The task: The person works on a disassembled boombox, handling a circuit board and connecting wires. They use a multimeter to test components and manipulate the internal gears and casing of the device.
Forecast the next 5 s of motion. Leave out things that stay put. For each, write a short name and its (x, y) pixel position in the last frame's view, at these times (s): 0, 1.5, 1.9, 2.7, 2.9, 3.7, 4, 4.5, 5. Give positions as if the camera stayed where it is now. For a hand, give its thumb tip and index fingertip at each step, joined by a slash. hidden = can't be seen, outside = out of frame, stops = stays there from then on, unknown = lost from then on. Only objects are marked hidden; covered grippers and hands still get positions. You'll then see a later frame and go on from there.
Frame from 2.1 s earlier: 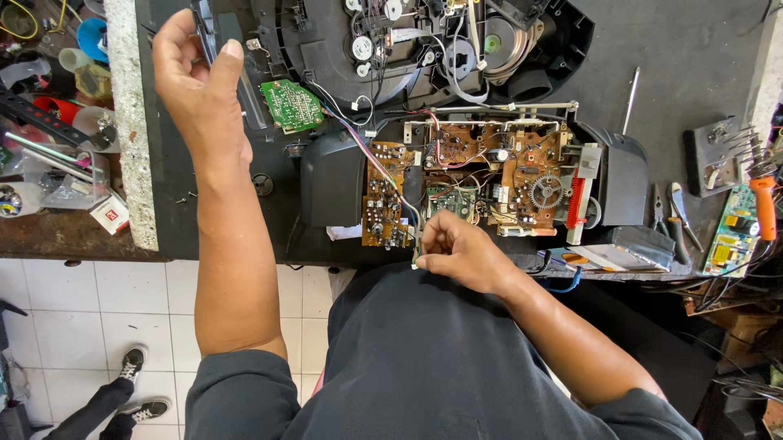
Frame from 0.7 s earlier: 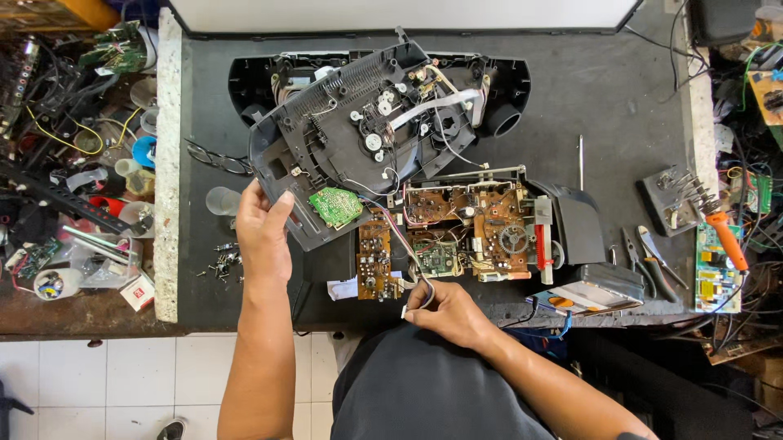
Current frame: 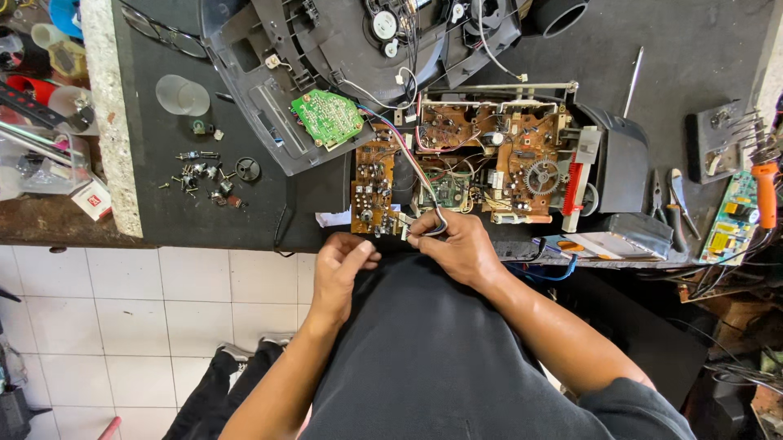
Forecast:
multicolored wire bundle with white connector: (414, 165) (412, 158) (415, 157) (429, 154) (428, 155) (427, 158) (423, 159) stops
left hand: (369, 243)/(365, 243) (401, 237)/(395, 236) (401, 237)/(397, 234) (399, 231)/(399, 233) (398, 230)/(400, 233) (401, 234)/(402, 241) (394, 233)/(393, 235) (360, 215)/(358, 212) (354, 216)/(360, 215)
right hand: (416, 239)/(413, 234) (401, 238)/(398, 239) (402, 238)/(397, 239) (400, 234)/(416, 200) (400, 233)/(407, 210) (394, 234)/(398, 226) (411, 233)/(412, 214) (448, 206)/(434, 177) (441, 210)/(430, 178)

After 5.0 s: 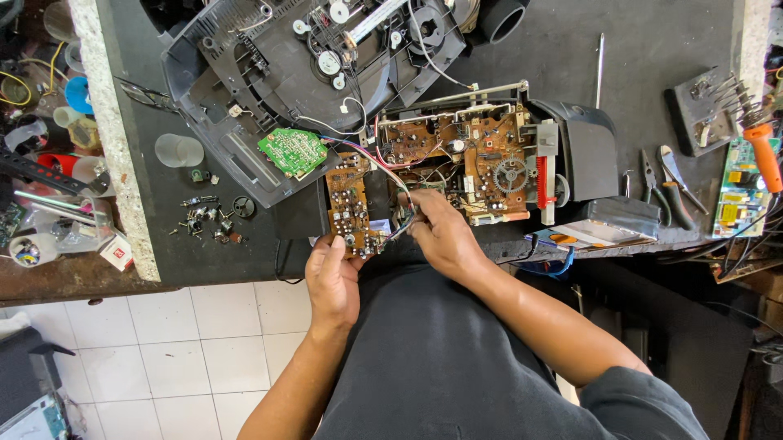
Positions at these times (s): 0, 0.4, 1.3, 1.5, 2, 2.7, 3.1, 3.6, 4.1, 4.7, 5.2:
multicolored wire bundle with white connector: (394, 177) (394, 170) (371, 194) (354, 199) (358, 199) (378, 182) (383, 184) stops
light grey cable with small white plug: (343, 133) (343, 133) (343, 133) (343, 133) (343, 133) (343, 133) (338, 138) (352, 163) (346, 158) (362, 141) (343, 114)
left hand: (338, 238)/(345, 236) (336, 236)/(346, 234) (339, 237)/(347, 232) (337, 237)/(343, 231) (337, 238)/(344, 230) (323, 243)/(326, 243) (332, 237)/(328, 241) (338, 239)/(329, 237) (327, 245)/(321, 243) stops
right hand: (419, 221)/(404, 192) (388, 208)/(394, 186) (405, 254)/(391, 221) (390, 280)/(368, 238) (406, 292)/(381, 253) (420, 215)/(404, 191) (353, 122)/(342, 112) (386, 174)/(382, 169) (382, 176)/(379, 166) (402, 132)/(407, 130) (401, 75)/(412, 67)

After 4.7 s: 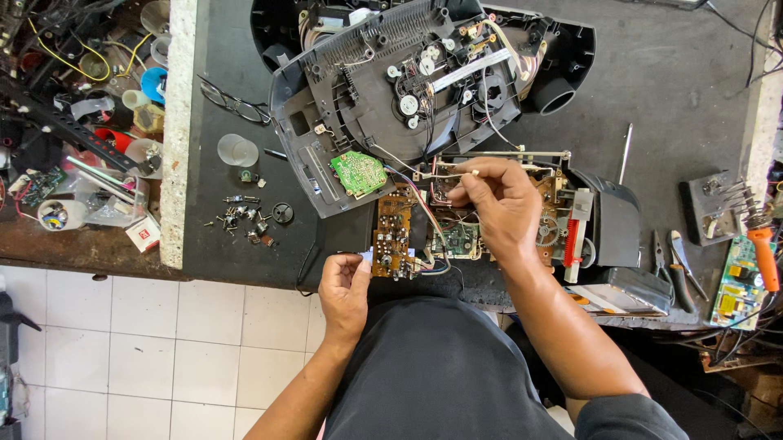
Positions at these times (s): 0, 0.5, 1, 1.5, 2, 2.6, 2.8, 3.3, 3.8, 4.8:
light grey cable with small white plug: (422, 174) (415, 147) (417, 159) stops
bundle of thin black wires: hidden (438, 126) (438, 126) (428, 137) (442, 140) (434, 157) (432, 159) (431, 154) (440, 155) (440, 145)
left hand: (365, 261)/(360, 258) (366, 260)/(361, 258) (332, 210)/(294, 192) (323, 179)/(291, 154) (330, 187)/(299, 163) (304, 242)/(303, 243) (349, 264)/(351, 265) (373, 265)/(374, 260) (378, 270)/(384, 265) (377, 273)/(379, 267)
right hand: (466, 173)/(469, 172) (480, 126)/(490, 122) (482, 257)/(480, 246) (447, 169)/(454, 152) (470, 188)/(462, 179) (453, 210)/(449, 202) (449, 213)/(440, 206) (450, 212)/(439, 205) (468, 210)/(461, 200) (465, 276)/(457, 259)

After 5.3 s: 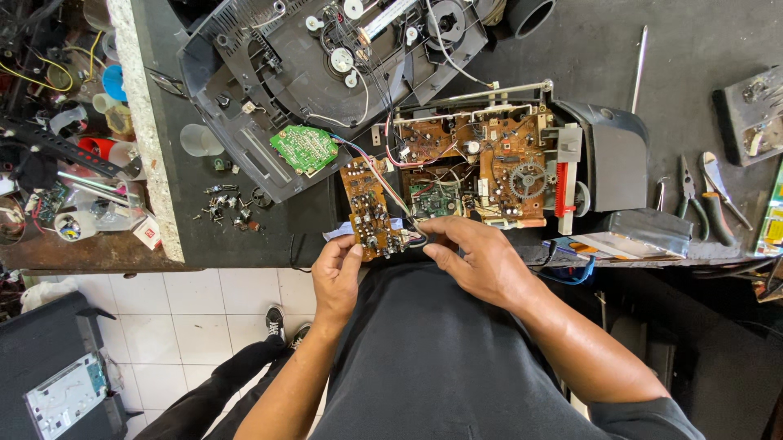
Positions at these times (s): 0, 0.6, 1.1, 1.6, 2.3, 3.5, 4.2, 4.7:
multicolored wire bundle with white connector: (391, 192) (365, 200) (391, 190) (391, 191) (406, 176) stops
left hand: (356, 247)/(358, 241) (350, 243)/(355, 237) (345, 246)/(347, 237) (335, 246)/(329, 243) (414, 260)/(404, 205) (450, 221)/(433, 169) (456, 213)/(441, 157) (454, 256)/(461, 234)
right hand: (427, 244)/(420, 226) (405, 280)/(385, 251) (424, 240)/(405, 215) (438, 262)/(420, 225) (470, 265)/(470, 230) (470, 267)/(481, 268) (462, 248)/(467, 242) (459, 247)/(461, 240)

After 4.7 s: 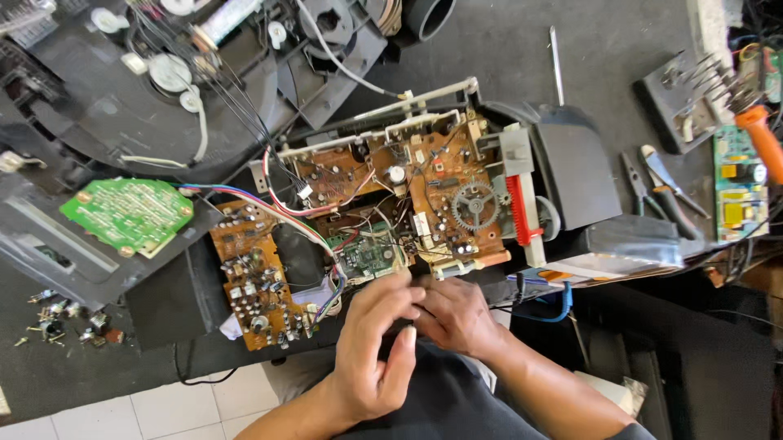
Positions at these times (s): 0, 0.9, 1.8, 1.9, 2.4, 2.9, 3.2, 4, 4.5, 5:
left hand: (405, 332)/(408, 297) (344, 354)/(332, 354) (352, 318)/(341, 304) (351, 319)/(339, 299) (357, 328)/(346, 299) (353, 340)/(346, 328) (354, 344)/(344, 329) (362, 330)/(349, 312) (358, 328)/(359, 303) (364, 330)/(370, 314)
right hand: (411, 307)/(413, 297) (389, 358)/(390, 337) (406, 346)/(404, 336) (402, 343)/(400, 331) (395, 346)/(399, 332) (447, 313)/(458, 306) (431, 332)/(439, 327) (411, 315)/(418, 293) (427, 352)/(424, 344) (430, 353)/(424, 345)

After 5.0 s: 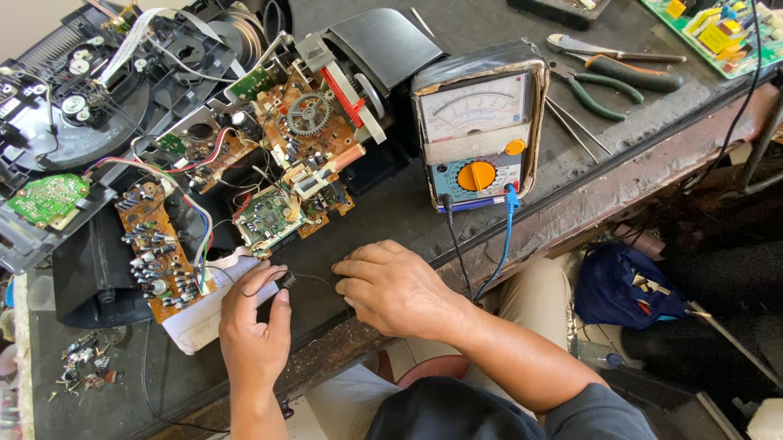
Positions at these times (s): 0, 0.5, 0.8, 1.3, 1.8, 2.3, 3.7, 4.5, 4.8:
narrow brown circuit board: (159, 251) (159, 251) (159, 251) (171, 238) (161, 243) (161, 244) (162, 245) (172, 238) (160, 243)
left hand: (280, 293)/(279, 271) (267, 282)/(252, 268) (269, 258)/(236, 255) (263, 250)/(241, 259) (245, 255)/(233, 249) (238, 251)/(221, 251) (229, 247)/(218, 250) (252, 251)/(245, 251) (250, 254)/(240, 255)
right hand: (349, 298)/(340, 289) (334, 298)/(333, 291) (327, 298)/(327, 293) (326, 296)/(326, 294) (323, 296)/(325, 294) (312, 304)/(305, 290) (333, 242)/(311, 201) stops

